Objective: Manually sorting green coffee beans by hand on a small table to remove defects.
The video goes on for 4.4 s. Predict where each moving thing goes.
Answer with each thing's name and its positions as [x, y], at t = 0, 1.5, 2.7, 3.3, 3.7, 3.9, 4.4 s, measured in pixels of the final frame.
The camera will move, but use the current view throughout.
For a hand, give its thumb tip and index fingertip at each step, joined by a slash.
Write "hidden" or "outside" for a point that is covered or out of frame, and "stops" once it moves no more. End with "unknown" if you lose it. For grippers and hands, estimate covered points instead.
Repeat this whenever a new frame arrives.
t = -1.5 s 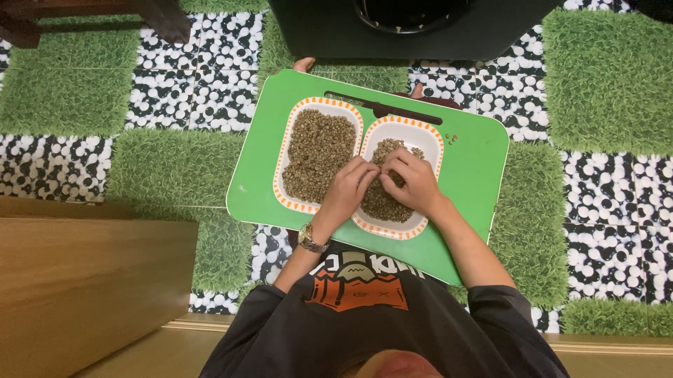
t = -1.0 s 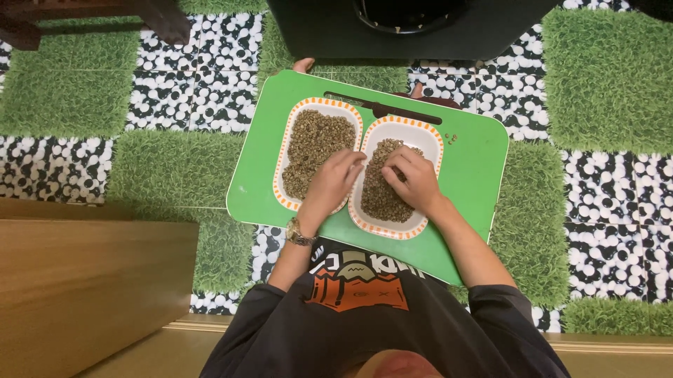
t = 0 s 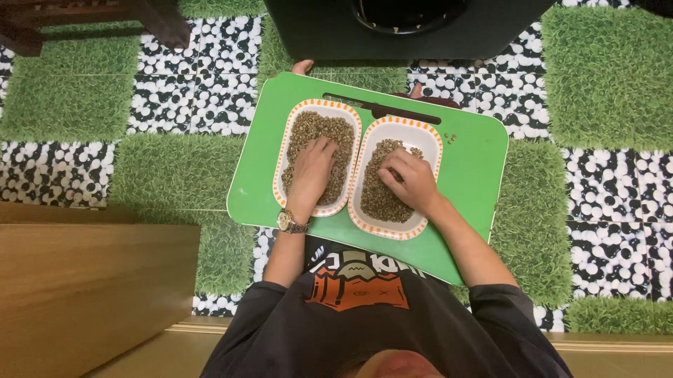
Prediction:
pinch of green coffee beans: hidden hidden [320, 151] [345, 160] [373, 173] stops
left hand: [333, 158]/[336, 150] [324, 146]/[326, 144] [317, 145]/[323, 143] [342, 158]/[348, 151] [371, 173]/[376, 167] [374, 175]/[380, 169] [373, 177]/[380, 172]
right hand: [379, 167]/[383, 170] [562, 312]/[595, 315] [445, 218]/[466, 209] [346, 163]/[346, 156] [374, 175]/[375, 168] [378, 175]/[378, 171] [380, 177]/[380, 174]

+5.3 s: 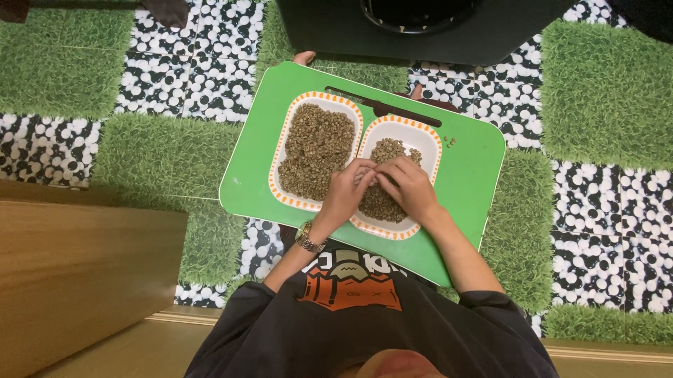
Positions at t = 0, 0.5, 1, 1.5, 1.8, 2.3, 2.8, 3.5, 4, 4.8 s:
pinch of green coffee beans: [374, 170] [375, 172] [378, 175] [383, 174] [384, 173] [381, 173] [380, 173] [379, 174] [378, 174] [384, 180]
left hand: [372, 172]/[376, 166] [370, 172]/[375, 169] [373, 175]/[380, 173] [375, 178]/[384, 173] [376, 174]/[383, 169] [380, 173]/[383, 172] [380, 175]/[382, 176] [376, 175]/[386, 169] [375, 175]/[382, 165] [383, 187]/[379, 180]

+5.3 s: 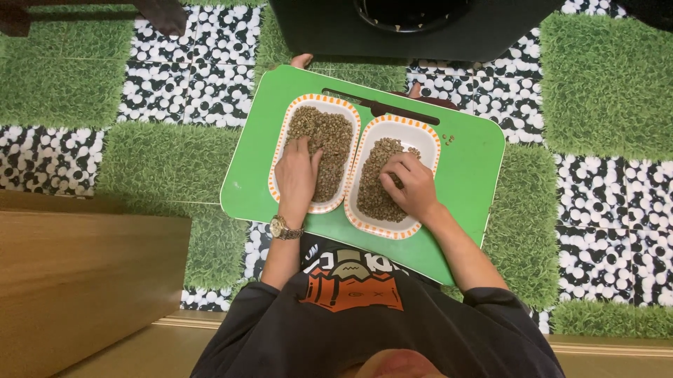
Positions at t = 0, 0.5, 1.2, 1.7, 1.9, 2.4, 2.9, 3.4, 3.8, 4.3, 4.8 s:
pinch of green coffee beans: hidden hidden [354, 165] [372, 177] [373, 178] [378, 177] hidden hidden hidden hidden hidden
left hand: [321, 153]/[308, 141] [320, 153]/[319, 150] [356, 168]/[357, 165] [372, 182]/[370, 182] [373, 182]/[370, 183] [373, 183]/[375, 179] [336, 143]/[340, 129] [301, 151]/[313, 129] [311, 147]/[318, 145] [323, 150]/[323, 147] [321, 147]/[323, 145]

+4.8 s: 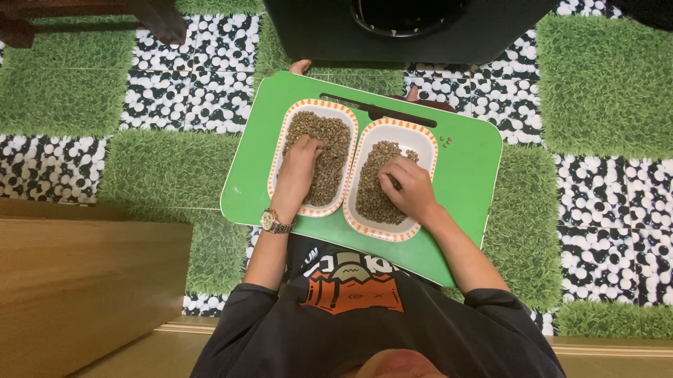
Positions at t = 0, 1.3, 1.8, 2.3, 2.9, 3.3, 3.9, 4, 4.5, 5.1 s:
pinch of green coffee beans: hidden [326, 142] [356, 166] [372, 178] [367, 171] [361, 170] [370, 177] [371, 179] hidden hidden
left hand: [321, 149]/[323, 147] [327, 147]/[325, 148] [355, 169]/[357, 171] [371, 181]/[370, 180] [362, 174]/[365, 174] [355, 174]/[362, 172] [367, 179]/[372, 177] [368, 182]/[374, 177] [355, 164]/[355, 156] [335, 151]/[335, 140]

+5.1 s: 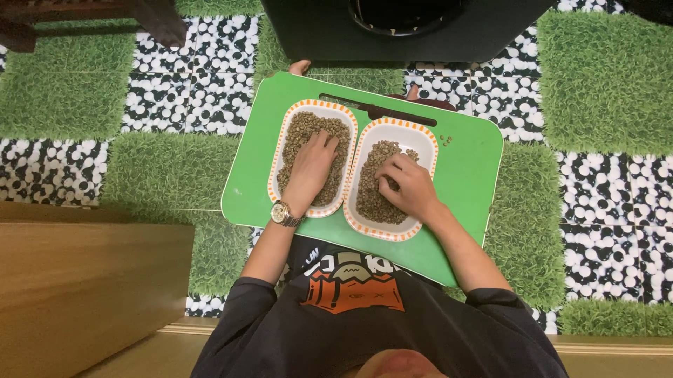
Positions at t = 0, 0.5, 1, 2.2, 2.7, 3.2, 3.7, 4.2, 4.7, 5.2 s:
left hand: [335, 152]/[334, 141] [333, 150]/[331, 151] [331, 150]/[330, 152] [370, 180]/[376, 177] stops

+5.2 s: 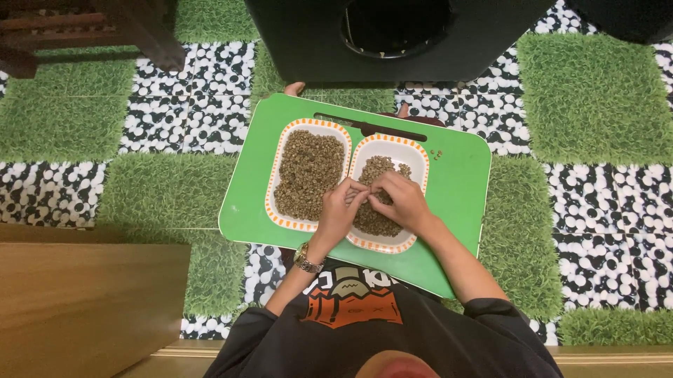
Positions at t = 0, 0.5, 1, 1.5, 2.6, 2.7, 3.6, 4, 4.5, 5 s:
pinch of green coffee beans: hidden hidden hidden hidden hidden hidden hidden [318, 169] [367, 193] [366, 192]
left hand: [366, 192]/[367, 189] [364, 191]/[365, 185] [361, 189]/[360, 186] [319, 153]/[314, 155] [311, 174]/[306, 167] [309, 173]/[305, 167] [310, 173]/[311, 172] [316, 174]/[321, 171] [366, 199]/[364, 194] [365, 196]/[364, 194]

